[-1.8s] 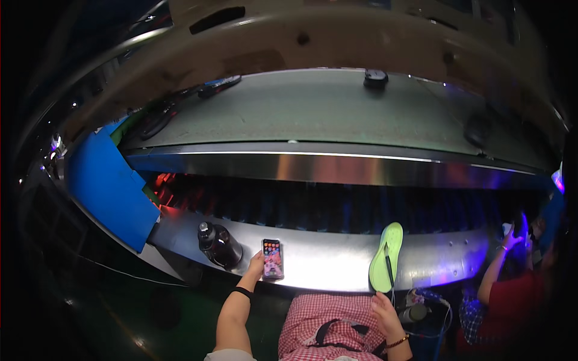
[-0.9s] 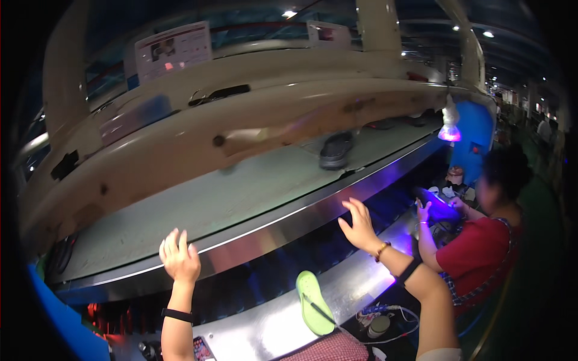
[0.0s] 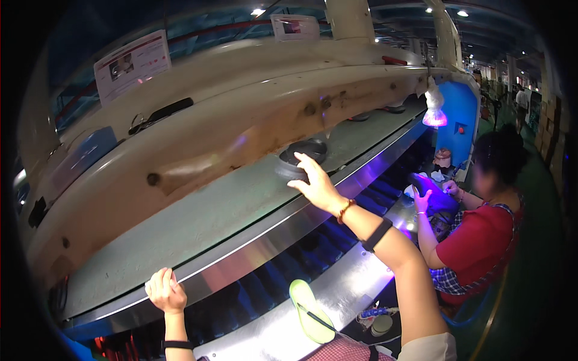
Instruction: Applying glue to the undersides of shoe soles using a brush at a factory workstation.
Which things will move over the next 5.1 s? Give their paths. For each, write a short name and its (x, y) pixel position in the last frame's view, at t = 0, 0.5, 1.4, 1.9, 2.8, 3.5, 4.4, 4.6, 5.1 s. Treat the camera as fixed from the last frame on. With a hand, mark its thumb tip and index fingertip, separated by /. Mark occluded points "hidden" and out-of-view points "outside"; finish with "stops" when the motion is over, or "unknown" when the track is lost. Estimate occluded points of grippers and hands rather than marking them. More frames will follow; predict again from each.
black shoe sole with red accent: (301, 159) (234, 343) outside outside outside outside outside outside outside
black glue brush with feed tube: (316, 319) (316, 319) (326, 309) (323, 292) (310, 336) (285, 340) outside outside outside
left hand: (173, 280)/(168, 272) (223, 358)/(242, 330) outside outside outside/(258, 352) outside/(277, 352) outside/(264, 354) outside/(248, 355) outside/(258, 359)
right hand: (290, 186)/(297, 169) outside (362, 318)/(358, 321) (338, 289)/(337, 282) (310, 344)/(303, 336) (281, 346)/(276, 341) outside outside outside

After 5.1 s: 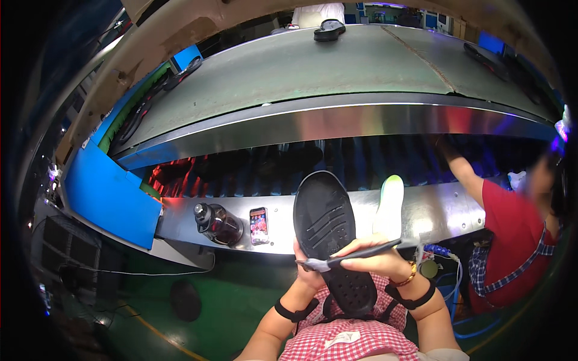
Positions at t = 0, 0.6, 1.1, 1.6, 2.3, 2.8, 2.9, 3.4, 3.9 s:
black shoe sole with red accent: (331, 242) (318, 234) (287, 221) (271, 222) (282, 213) (338, 199) (349, 203) (367, 242) (355, 255)
black glue brush with feed tube: (350, 256) (359, 273) (362, 264) (371, 274) (380, 264) (374, 281) (368, 284) (383, 284) (393, 289)
left hand: (289, 237)/(329, 224) (271, 235)/(327, 214) (248, 240)/(292, 204) (230, 240)/(272, 203) (233, 232)/(279, 195) (304, 255)/(333, 229) (311, 256)/(339, 232) (338, 262)/(356, 254) (317, 263)/(340, 256)
right hand: (343, 263)/(335, 253) (348, 281)/(339, 273) (355, 274)/(350, 265) (363, 284)/(359, 273) (374, 274)/(369, 263) (370, 291)/(364, 280) (366, 296)/(358, 287) (382, 292)/(369, 287) (391, 292)/(380, 291)

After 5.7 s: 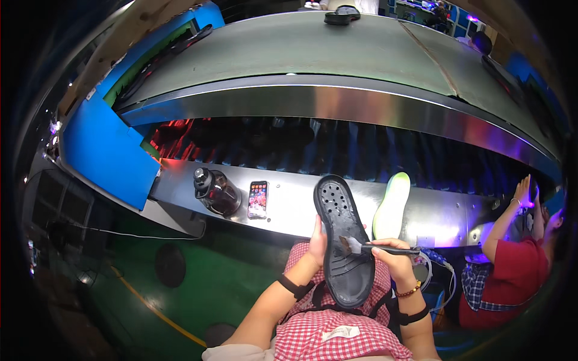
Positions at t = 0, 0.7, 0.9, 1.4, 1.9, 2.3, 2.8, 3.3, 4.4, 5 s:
black shoe sole with red accent: (344, 240) (314, 220) (326, 224) (305, 214) (298, 214) (296, 212) (304, 188) (335, 176) (382, 234) (375, 243)
black glue brush with feed tube: (377, 248) (363, 281) (359, 255) (378, 269) (383, 277) (391, 266) (385, 262) (377, 273) (373, 284) (391, 276)
left hand: (315, 214)/(354, 212) (264, 208)/(313, 193) (273, 210)/(325, 194) (243, 213)/(303, 179) (238, 226)/(301, 174) (225, 222)/(299, 169) (244, 193)/(287, 163) (287, 223)/(333, 199) (347, 229)/(362, 231) (343, 238)/(354, 244)
right hand: (373, 251)/(372, 243) (357, 288)/(353, 280) (348, 262)/(346, 252) (369, 278)/(367, 266) (372, 288)/(370, 277) (387, 279)/(385, 266) (386, 268)/(381, 257) (371, 281)/(366, 270) (379, 292)/(366, 287) (396, 282)/(377, 280)

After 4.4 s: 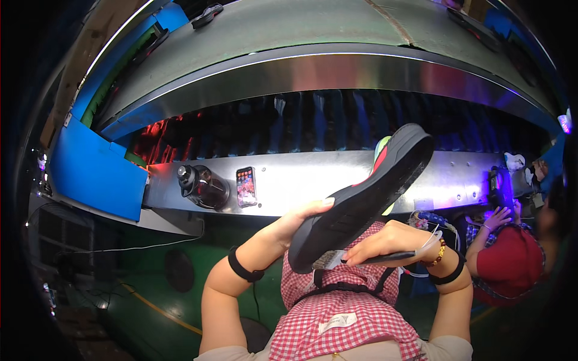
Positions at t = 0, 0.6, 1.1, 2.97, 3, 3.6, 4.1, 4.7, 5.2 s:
black shoe sole with red accent: (361, 202) (355, 215) (352, 217) (335, 206) (335, 208) (311, 185) (139, 73) stops
black glue brush with feed tube: (366, 258) (385, 248) (403, 237) (389, 173) (390, 168) (385, 217) (409, 200) (395, 193) (386, 193)
left hand: (327, 202)/(346, 202) (325, 213)/(341, 217) (320, 216)/(333, 220) (303, 217)/(330, 214) (304, 217)/(330, 214) (273, 212)/(300, 205) (156, 77)/(166, 65) (270, 58)/(269, 58) (260, 62)/(260, 59)
right hand: (374, 267)/(358, 263) (391, 254)/(370, 254) (404, 243)/(386, 243) (383, 175)/(380, 168) (385, 169)/(382, 161) (421, 200)/(394, 210) (424, 201)/(402, 198) (418, 195)/(401, 194) (405, 197)/(391, 193)

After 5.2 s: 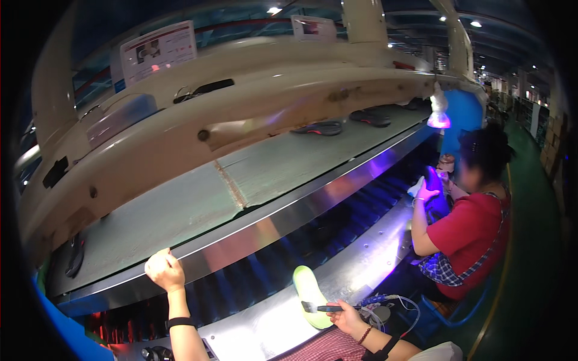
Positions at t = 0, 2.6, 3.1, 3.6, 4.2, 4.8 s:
black glue brush with feed tube: (322, 308) hidden hidden hidden (314, 287) (301, 289)
right hand: (340, 300)/(327, 305) (341, 289)/(334, 288) (340, 293)/(335, 291) (326, 309)/(321, 307) (325, 285)/(318, 287) (312, 288)/(301, 298)

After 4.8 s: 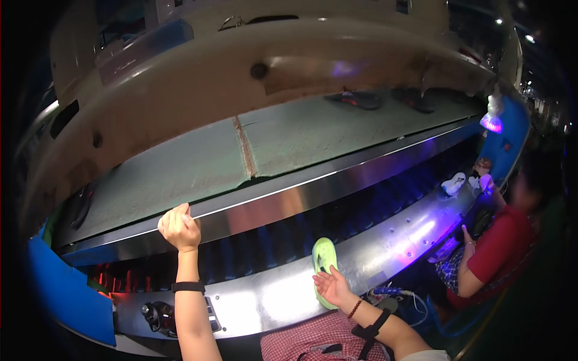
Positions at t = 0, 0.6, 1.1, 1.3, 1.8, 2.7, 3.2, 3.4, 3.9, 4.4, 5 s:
black glue brush with feed tube: (322, 264) (318, 282) (318, 282) (318, 282) (318, 282) (318, 282) (318, 282) (318, 282) (323, 280) (335, 274) (329, 281)
black shoe sole with red accent: (354, 100) (354, 100) (352, 99) (351, 99) (347, 97) (273, 254) (251, 331) (254, 334) (258, 334) (265, 329) (267, 304)
left hand: (186, 214)/(186, 207) (187, 217)/(186, 209) (189, 218)/(187, 212) (194, 212)/(191, 209) (192, 211)/(192, 206) (231, 274)/(262, 254) (246, 346)/(263, 327) (251, 354)/(266, 331) (260, 359)/(279, 335) (263, 345)/(278, 326) (251, 305)/(234, 301)
right hand: (334, 264)/(319, 272) (382, 124)/(387, 115) (368, 115)/(374, 95) (373, 115)/(376, 91) (372, 111)/(366, 98) (313, 332)/(297, 324) (329, 315)/(321, 323) (338, 306)/(323, 321) (353, 307)/(345, 306) (379, 272)/(374, 269) (362, 284)/(356, 279)

